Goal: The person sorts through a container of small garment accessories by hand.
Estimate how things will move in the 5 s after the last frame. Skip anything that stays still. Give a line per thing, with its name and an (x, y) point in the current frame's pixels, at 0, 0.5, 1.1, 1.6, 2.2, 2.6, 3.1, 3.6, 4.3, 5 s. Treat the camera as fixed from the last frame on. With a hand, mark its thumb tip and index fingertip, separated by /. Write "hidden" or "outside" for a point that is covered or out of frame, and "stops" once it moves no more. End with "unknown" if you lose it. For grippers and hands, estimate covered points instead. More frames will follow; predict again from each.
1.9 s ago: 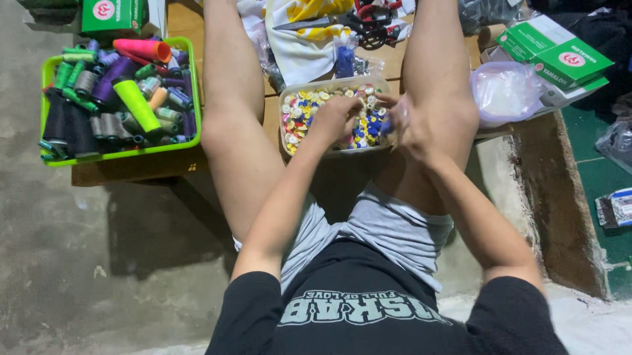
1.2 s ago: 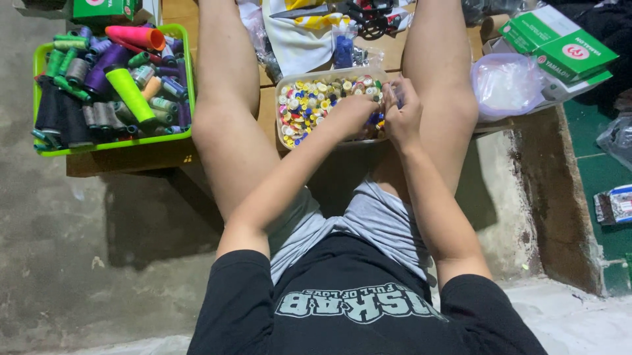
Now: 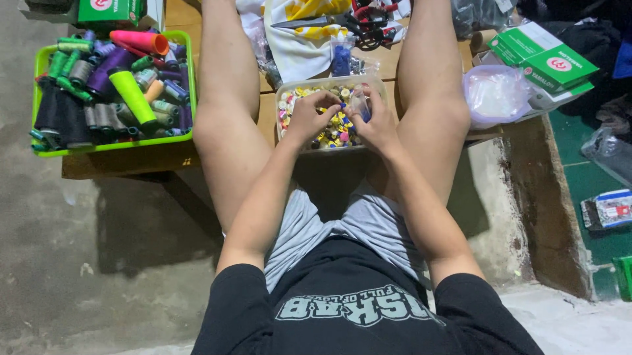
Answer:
small clear plastic bag of blue buttons: (360, 106) (356, 108) (350, 115) (351, 116) (394, 106) (385, 103) (378, 112) (363, 97) (369, 137) (370, 215)
left hand: (338, 106)/(341, 101) (334, 99)/(339, 92) (341, 106)/(345, 100) (338, 117)/(348, 111) (337, 112)/(348, 105) (349, 110)/(351, 102) stops
right hand: (346, 107)/(356, 90) (342, 113)/(353, 94) (341, 121)/(344, 105) (344, 122)/(349, 111) (394, 89)/(386, 97) (380, 91)/(375, 97) (370, 119)/(376, 117) (356, 89)/(358, 87) (374, 145)/(381, 144) (371, 220)/(376, 222)

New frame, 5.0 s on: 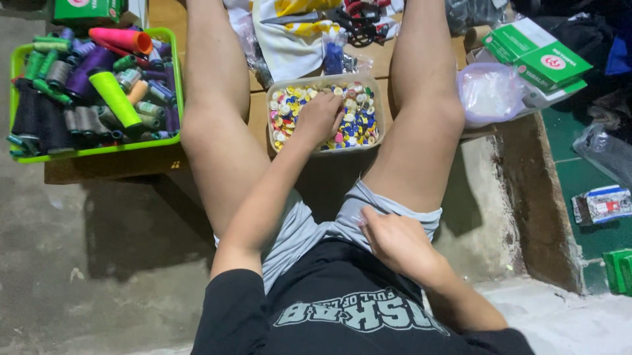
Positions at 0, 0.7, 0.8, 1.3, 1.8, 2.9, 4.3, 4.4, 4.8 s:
small clear plastic bag of blue buttons: (363, 220) (370, 112) (361, 98) (352, 102) (353, 103) (346, 106) (374, 99) stops
left hand: (343, 114)/(338, 110) (344, 110)/(340, 106) (343, 108)/(340, 104) (336, 116)/(336, 108) (331, 113)/(332, 110) (337, 97)/(338, 91) (323, 106)/(322, 94) (325, 105)/(322, 92) (329, 94)/(332, 91)
right hand: (365, 225)/(370, 226) (364, 113)/(365, 129) (356, 100)/(363, 104) (341, 107)/(349, 98) (342, 110)/(349, 95) (334, 113)/(342, 93) (366, 91)/(369, 102) (365, 91)/(369, 101) (363, 93)/(366, 98)

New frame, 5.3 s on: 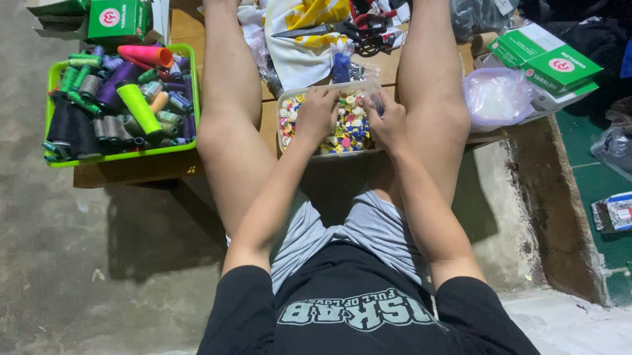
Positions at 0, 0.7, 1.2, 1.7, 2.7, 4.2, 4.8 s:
small clear plastic bag of blue buttons: (374, 103) (352, 111) (352, 117) (354, 117) (363, 108) (369, 108) (370, 105)
left hand: (338, 105)/(337, 100) (338, 103)/(337, 97) (342, 112)/(344, 110) (351, 114)/(349, 116) (332, 120)/(318, 106) (357, 125)/(362, 112) (293, 113)/(296, 111)
right hand: (365, 101)/(368, 106) (343, 118)/(352, 101) (346, 121)/(346, 104) (347, 123)/(348, 107) (354, 105)/(354, 103) (356, 104)/(360, 104) (359, 101)/(361, 104)

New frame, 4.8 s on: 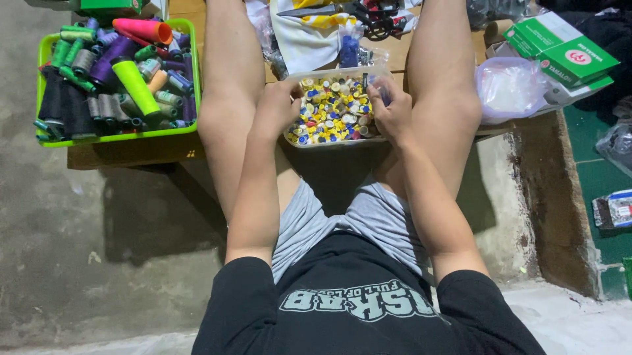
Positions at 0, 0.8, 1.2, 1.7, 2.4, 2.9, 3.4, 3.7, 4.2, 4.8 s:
small clear plastic bag of blue buttons: (380, 93) (377, 93) (376, 92) (366, 98) (355, 103) (355, 108) (363, 100) stops
left hand: (299, 99)/(302, 96) (313, 100)/(313, 92) (312, 94)/(313, 90) (322, 94)/(319, 88) (346, 93)/(348, 87) (353, 105)/(357, 98) (318, 92)/(321, 82) (327, 103)/(325, 97) (325, 80)/(325, 73) (322, 100)/(329, 92)
right hand: (369, 88)/(371, 91) (367, 89)/(369, 92) (363, 91)/(366, 90) (352, 101)/(356, 92) (345, 110)/(353, 91) (348, 115)/(353, 98) (347, 102)/(355, 94) stops

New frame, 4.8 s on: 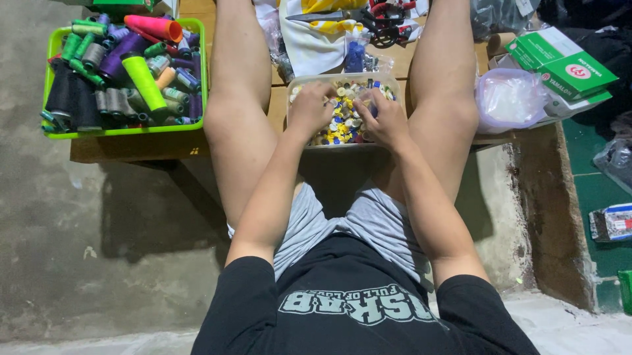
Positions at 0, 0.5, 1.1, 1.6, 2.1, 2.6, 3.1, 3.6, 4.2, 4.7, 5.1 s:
small clear plastic bag of blue buttons: (367, 104) (369, 105) (365, 105) (362, 111) (364, 112) (368, 111) (367, 111) (398, 93) (386, 95) (383, 106) (375, 102)
left hand: (329, 103)/(336, 96) (332, 109)/(328, 105) (347, 94)/(345, 89) (357, 103)/(361, 97) (357, 107)/(360, 100) (359, 105)/(363, 100) (358, 108)/(362, 102) (353, 104)/(357, 89) (352, 114)/(355, 105) stops
right hand: (353, 102)/(360, 99) (355, 103)/(362, 99) (354, 107)/(361, 100) (353, 119)/(359, 101) (353, 118)/(359, 102) (353, 114)/(358, 99) (349, 118)/(354, 102) (385, 81)/(392, 81) (373, 88)/(377, 87) (378, 114)/(386, 119) (370, 101)/(377, 96)

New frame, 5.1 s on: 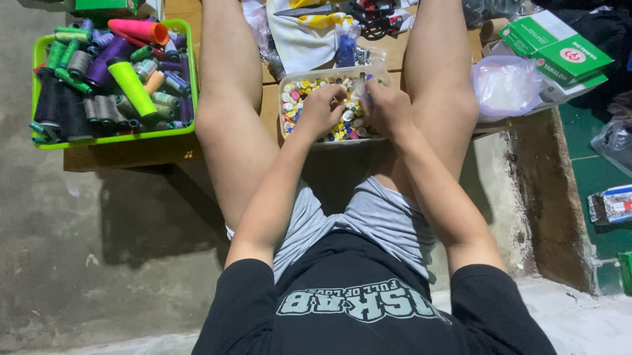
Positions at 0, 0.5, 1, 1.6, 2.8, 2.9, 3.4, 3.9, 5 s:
left hand: (344, 106)/(345, 98) (347, 109)/(344, 102) (343, 96)/(343, 77) (352, 98)/(357, 88) (358, 105)/(355, 98) (360, 107)/(358, 100) (359, 105)/(359, 93) (347, 137)/(350, 119) (329, 101)/(337, 92)
right hand: (362, 96)/(368, 90) (358, 101)/(368, 91) (350, 107)/(361, 88) (351, 114)/(355, 94) (358, 115)/(358, 98) (358, 114)/(358, 97) (357, 108)/(362, 91) (358, 91)/(364, 86) (353, 96)/(359, 89)

